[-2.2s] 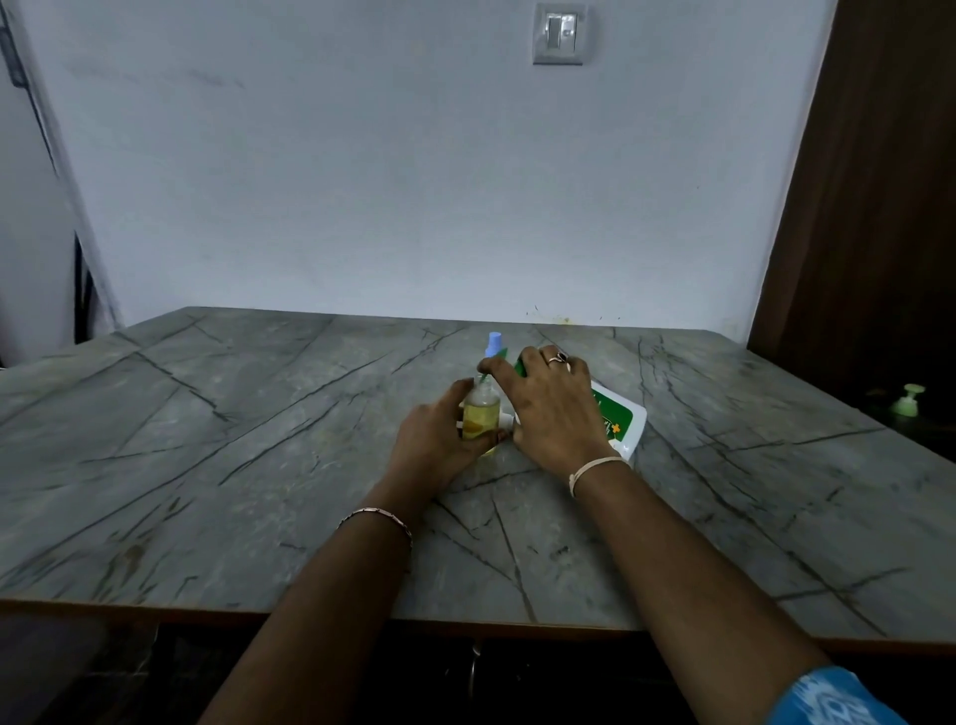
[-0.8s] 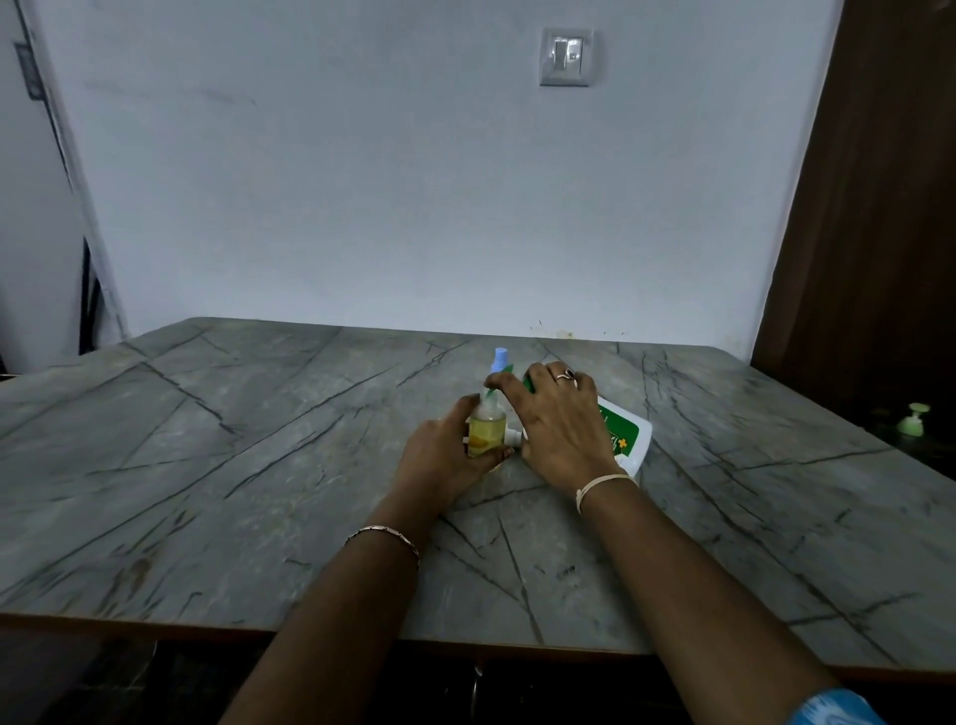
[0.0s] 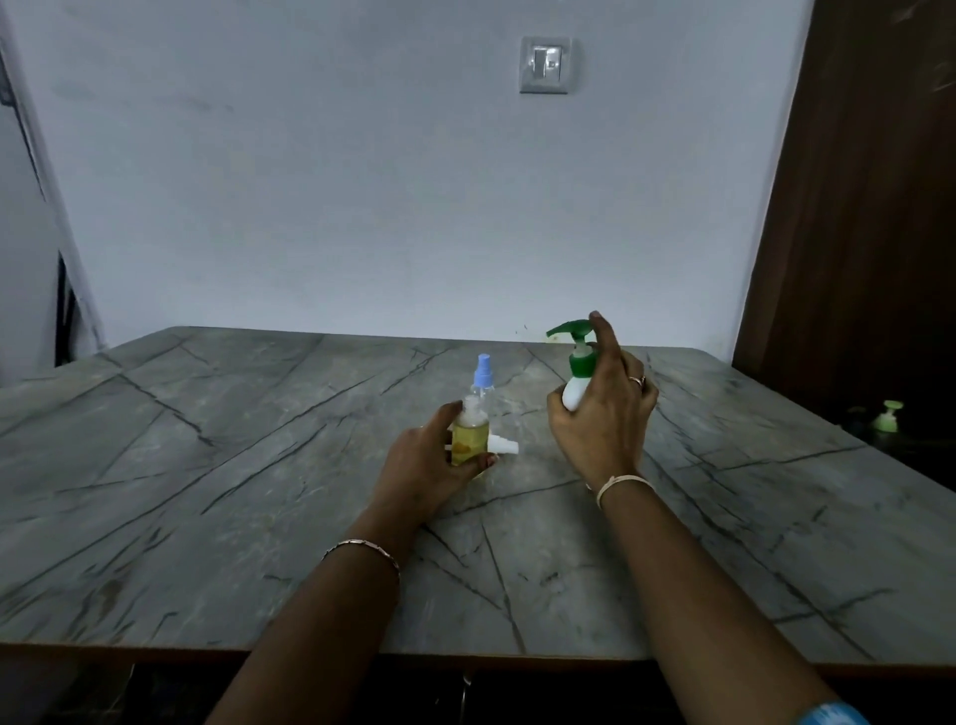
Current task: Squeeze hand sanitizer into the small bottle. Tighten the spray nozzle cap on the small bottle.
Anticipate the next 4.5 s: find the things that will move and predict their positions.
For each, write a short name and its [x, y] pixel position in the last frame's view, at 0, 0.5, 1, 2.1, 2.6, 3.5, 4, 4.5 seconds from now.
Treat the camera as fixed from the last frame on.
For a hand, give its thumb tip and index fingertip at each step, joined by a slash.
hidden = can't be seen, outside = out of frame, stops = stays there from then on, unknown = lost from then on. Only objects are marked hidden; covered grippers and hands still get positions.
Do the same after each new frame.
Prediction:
white sanitizer bottle with green pump: [593, 411] [609, 406] [620, 408] [618, 421] stops
small bottle of yellow liquid: [469, 439] [471, 441] [469, 438] [434, 431] [436, 431] stops
white spray nozzle cap: [503, 445] [503, 445] [503, 445] [495, 445] [495, 393] [507, 346] [516, 341] [500, 347]
left hand: [496, 455]/[466, 394] [498, 458]/[465, 395] [495, 458]/[465, 414] [460, 445]/[422, 412] [463, 438]/[422, 414] [465, 436]/[429, 412] stops
right hand: [559, 392]/[598, 315] [590, 385]/[640, 325] [587, 377]/[663, 339] [490, 440]/[496, 422] [488, 400]/[487, 382] [494, 351]/[506, 336] [500, 345]/[510, 325] [485, 354]/[491, 333]

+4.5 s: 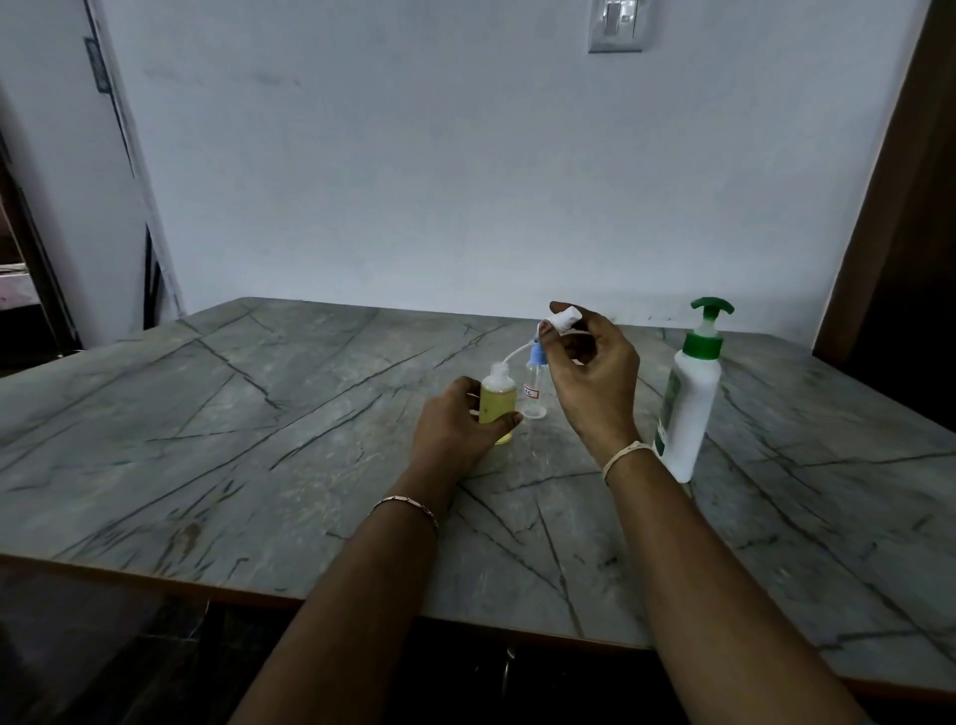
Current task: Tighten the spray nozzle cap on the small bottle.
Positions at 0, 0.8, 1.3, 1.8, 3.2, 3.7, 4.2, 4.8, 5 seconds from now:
white spray nozzle cap: [563, 320] [505, 351] [510, 353] stops
left hand: [522, 413]/[486, 388] [525, 416]/[494, 390] [531, 406]/[503, 381] [525, 406]/[508, 385] [525, 407]/[510, 385] [530, 406]/[510, 384] [529, 409]/[508, 384] [524, 417]/[505, 391] [525, 419]/[507, 394]
right hand: [546, 327]/[554, 305] [501, 355]/[504, 338] [501, 360]/[509, 339] [506, 362]/[500, 337] [504, 357]/[505, 344] [503, 353]/[507, 347] [509, 363]/[509, 343] [504, 361]/[509, 343] [505, 354]/[508, 346]

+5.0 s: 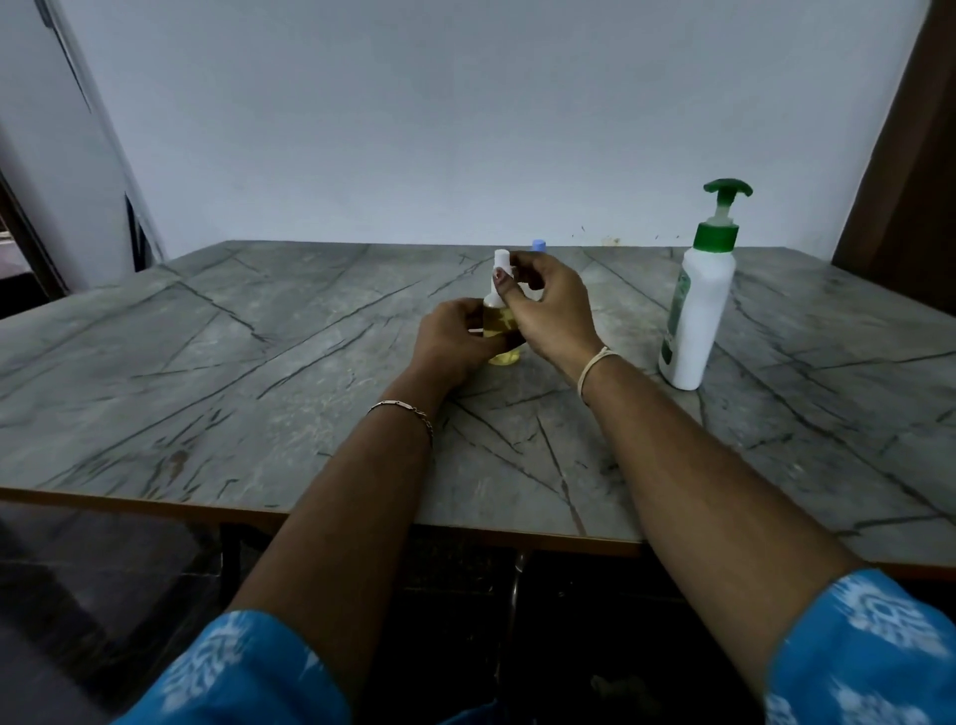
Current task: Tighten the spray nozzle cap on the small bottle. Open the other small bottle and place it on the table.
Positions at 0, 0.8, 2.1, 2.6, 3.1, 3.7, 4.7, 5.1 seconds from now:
small bottle of yellow liquid: [502, 330] [499, 331] [503, 332] [488, 328] [446, 314] [429, 307] stops
white spray nozzle cap: [500, 271] [501, 271] [504, 273] [490, 269] [443, 265] [426, 259] stops
small clear bottle: hidden hidden hidden hidden [528, 305] [532, 307] [507, 320] [504, 336]
blue spray nozzle cap: [538, 247] [538, 247] [538, 247] [538, 247] [533, 256] [534, 258] [511, 271] [505, 278]
left hand: [522, 336]/[502, 312] [509, 338]/[495, 307] [517, 337]/[498, 308] [510, 326]/[487, 308] [470, 316]/[427, 303] [449, 323]/[403, 293] [519, 329]/[495, 297] [523, 334]/[507, 313]
right hand: [496, 264]/[500, 257] [491, 277]/[502, 273] [491, 281]/[505, 272] [488, 271]/[502, 263] [542, 263]/[539, 297] [531, 290]/[556, 278] [484, 279]/[511, 265] [484, 291]/[501, 284]

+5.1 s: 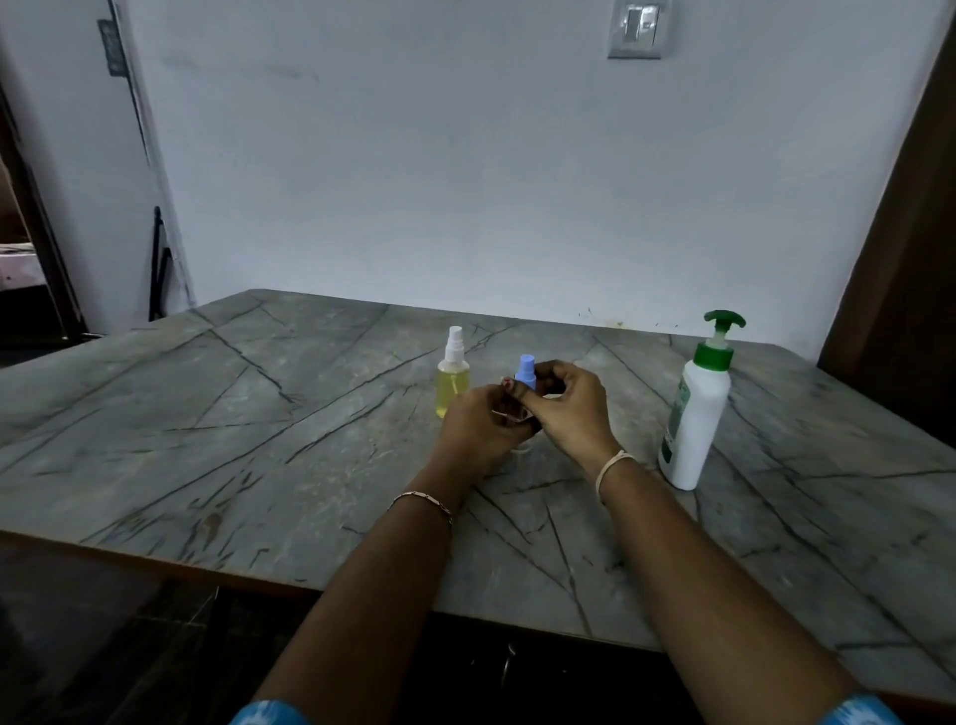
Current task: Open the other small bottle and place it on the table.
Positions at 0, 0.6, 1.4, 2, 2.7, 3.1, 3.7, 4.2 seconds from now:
blue spray nozzle cap: [526, 371] [529, 372] [536, 372] [533, 371] [535, 377] [536, 374] [537, 373] [607, 316]
left hand: [538, 423]/[524, 400] [540, 426]/[532, 400] [542, 439]/[536, 418] [551, 436]/[539, 421] [549, 441]/[537, 412] stops
right hand: [506, 381]/[521, 375] [509, 378]/[520, 370] [517, 379]/[522, 359] [503, 318]/[526, 358] [548, 380]/[544, 353] [520, 389]/[536, 348] [528, 389]/[538, 362] [592, 328]/[610, 299]

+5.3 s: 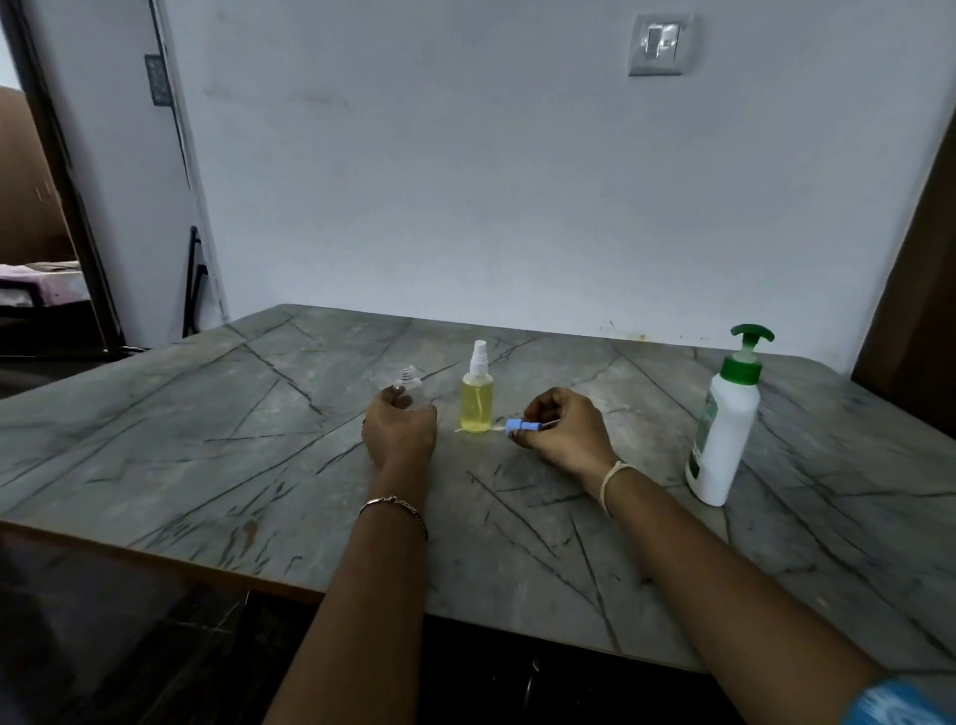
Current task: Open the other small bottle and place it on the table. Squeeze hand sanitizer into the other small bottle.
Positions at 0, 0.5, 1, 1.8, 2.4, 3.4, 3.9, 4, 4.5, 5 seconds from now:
white sanitizer bottle with green pump: [723, 431] [723, 431] [723, 431] [723, 431] [723, 431] [723, 431] [723, 431] [723, 431] [696, 419] [721, 429]
small clear bottle: [405, 393] [406, 394] [412, 395] [410, 391] [422, 393] [561, 434] [609, 447] [613, 442] [594, 422] [601, 426]
blue spray nozzle cap: [521, 426] [502, 430] stops
left hand: [430, 405]/[401, 388] [429, 403]/[401, 388] [433, 401]/[405, 388] [435, 404]/[409, 387] [443, 410]/[418, 391] [594, 466]/[559, 429] [653, 453]/[618, 436] [655, 445]/[619, 428] [628, 427]/[599, 405] [629, 434]/[606, 407]
right hand: [508, 433]/[528, 422] [488, 433]/[506, 424] [485, 441]/[513, 421] [482, 435]/[499, 426] [486, 429]/[510, 409] [647, 405]/[655, 428] [744, 400]/[805, 394] [717, 401]/[817, 367] [653, 405]/[718, 304] [653, 431]/[648, 336]

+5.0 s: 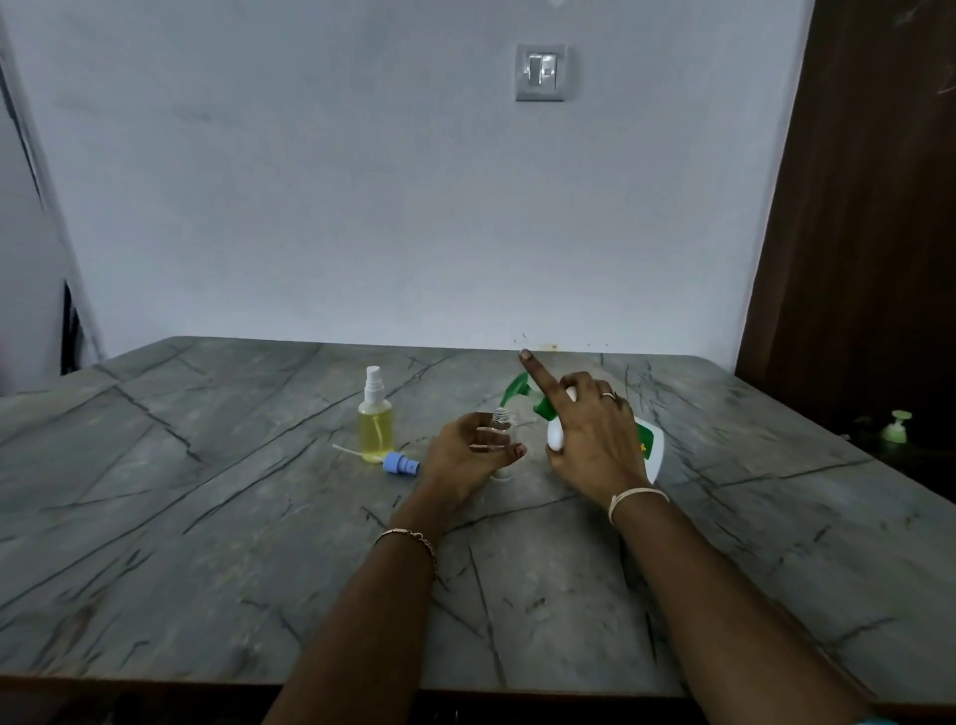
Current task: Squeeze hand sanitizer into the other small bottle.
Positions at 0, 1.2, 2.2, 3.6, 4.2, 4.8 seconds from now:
left hand: [526, 450]/[505, 424] [518, 422]/[496, 412] [521, 423]/[509, 415] stops
right hand: [550, 444]/[533, 352] [562, 437]/[511, 366] [553, 442]/[512, 374] stops

